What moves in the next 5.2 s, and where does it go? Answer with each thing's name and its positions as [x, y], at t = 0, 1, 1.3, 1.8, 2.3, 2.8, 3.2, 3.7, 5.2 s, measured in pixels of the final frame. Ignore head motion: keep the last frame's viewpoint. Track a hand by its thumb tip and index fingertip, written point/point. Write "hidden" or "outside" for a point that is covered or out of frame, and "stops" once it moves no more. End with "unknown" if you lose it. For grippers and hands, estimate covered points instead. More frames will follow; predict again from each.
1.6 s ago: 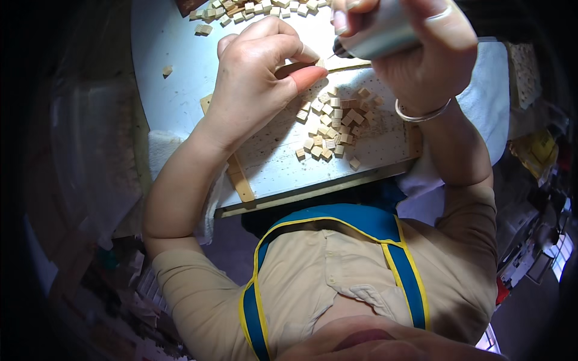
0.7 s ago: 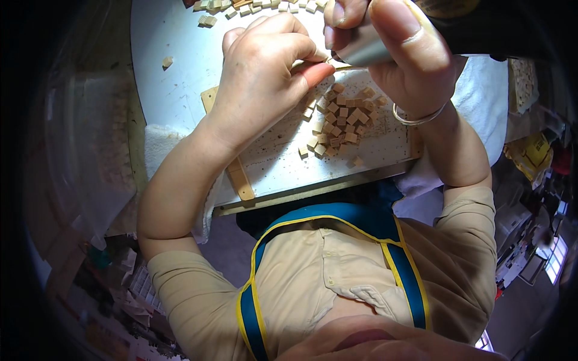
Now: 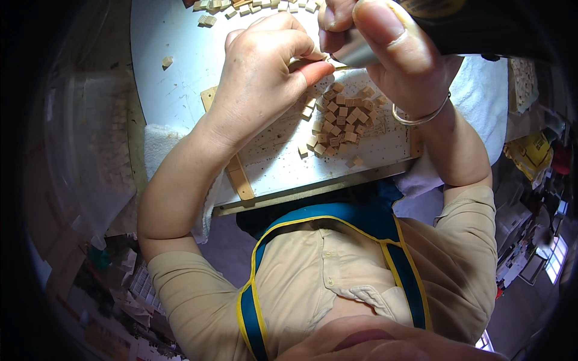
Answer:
silver and black handheld rotary drill: [372, 40] [439, 13] [427, 13] [395, 26] [379, 33] [375, 36] [375, 40] [408, 22] [430, 13]
small wooden cube: hidden hidden [267, 40] [326, 61] [328, 61] [329, 60] [330, 60] [328, 59] hidden
left hand: [329, 73]/[315, 62] [257, 41]/[265, 15] [256, 48]/[262, 34] [321, 70]/[324, 53] [329, 69]/[321, 58] [330, 69]/[321, 58] [330, 71]/[318, 60] [326, 67]/[322, 51] [291, 41]/[301, 25]

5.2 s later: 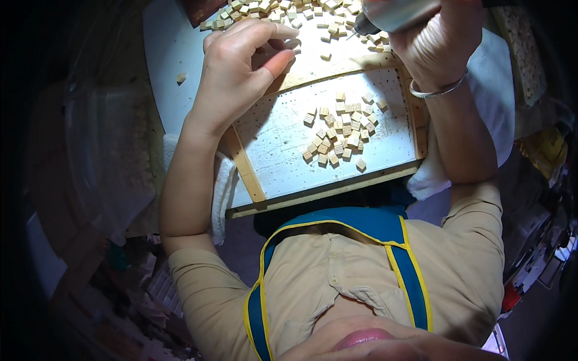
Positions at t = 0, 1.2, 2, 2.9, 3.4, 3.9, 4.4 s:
silver and black handheld rotary drill: [404, 11] [381, 32] [357, 44] [360, 37] [401, 9] [396, 13] [386, 27]
small wooden cube: [295, 46] [319, 72] [324, 71] [326, 72] hidden hidden hidden
small wooden cube: [326, 56] [326, 56] [326, 56] [326, 56] [326, 56] [322, 53] [320, 68]
left hand: [291, 53]/[298, 38] [316, 83]/[314, 64] [323, 77]/[314, 69] [322, 78]/[310, 70] [321, 66]/[328, 51] [317, 59]/[316, 50] [323, 79]/[324, 40]
right hand: outside outside [322, 19]/outside [325, 26]/outside outside outside outside

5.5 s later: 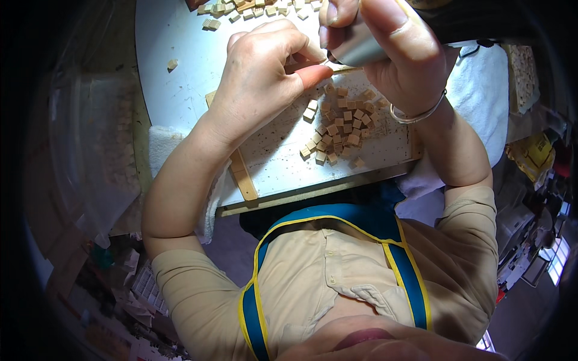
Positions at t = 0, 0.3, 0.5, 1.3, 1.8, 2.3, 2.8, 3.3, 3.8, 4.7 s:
silver and black handheld rotary drill: [368, 39] [370, 40] [369, 41] [380, 24] [449, 8] [430, 13] [427, 19] [397, 24] [380, 36] [371, 40]
small wooden cube: hidden hidden hidden hidden hidden hidden [315, 67] [321, 67] [330, 66] [331, 65]
left hand: [325, 72]/[314, 64] [328, 74]/[313, 64] [328, 73]/[309, 62] [324, 73]/[307, 57] [327, 70]/[327, 54] [336, 45]/[321, 28] [312, 74]/[300, 70] [322, 82]/[315, 64] [330, 74]/[322, 61] [332, 75]/[318, 65]

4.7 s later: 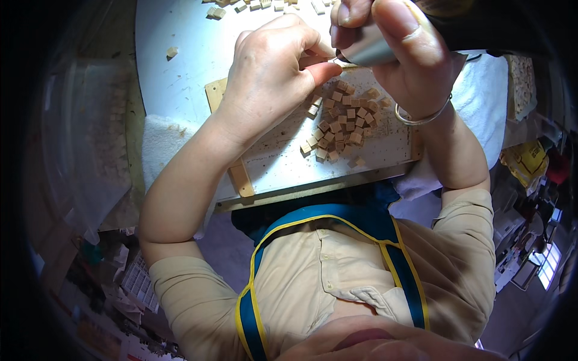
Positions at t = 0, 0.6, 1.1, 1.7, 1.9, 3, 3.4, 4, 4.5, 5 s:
silver and black handheld rotary drill: [379, 39] [453, 13] [431, 16] [428, 20] [407, 31] [381, 40] [457, 25] [432, 20] [432, 26] [420, 27]
small wooden cube: hidden hidden hidden hidden hidden hidden hidden [314, 39] [314, 40] [320, 61]
left hand: [335, 72]/[322, 61] [314, 72]/[313, 52] [296, 25]/[291, 11] [329, 63]/[322, 49] [335, 73]/[328, 59] [333, 69]/[322, 59] [336, 78]/[336, 61] [292, 29]/[321, 20] [307, 47]/[309, 36] [308, 70]/[312, 55]

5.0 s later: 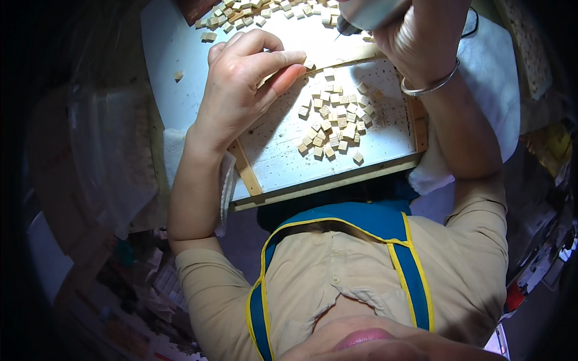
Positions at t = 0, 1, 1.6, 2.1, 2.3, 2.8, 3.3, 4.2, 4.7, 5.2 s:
silver and black handheld rotary drill: [370, 11] [342, 34] [338, 35] outside outside [401, 2] [353, 26] [338, 33] [331, 40] outside
small wooden cube: [309, 64] [319, 62] [320, 61] hidden hidden hidden hidden hidden hidden hidden
left hand: [299, 74]/[300, 60] [321, 72]/[314, 59] [320, 73]/[308, 62] [314, 87]/[318, 66] [321, 45]/[327, 22] [313, 39]/[310, 25] [313, 76]/[304, 64] [317, 72]/[309, 64] [319, 72]/[306, 61] [314, 90]/[311, 70]
right hand: outside [308, 3]/outside [306, 10]/outside unknown

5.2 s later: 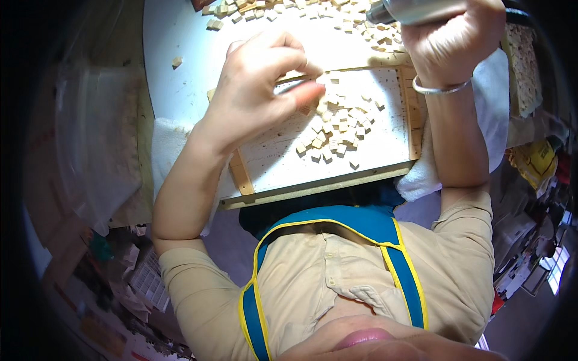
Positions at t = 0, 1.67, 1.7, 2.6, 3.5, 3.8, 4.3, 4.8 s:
silver and black handheld rotary drill: [424, 9] [386, 32] [387, 31] [383, 35] [379, 36] [366, 38] stops
left hand: [318, 90]/[318, 70] [324, 80]/[316, 64] [324, 79]/[317, 64] [314, 82]/[311, 60] [321, 77]/[314, 63] [327, 73]/[319, 62] stops

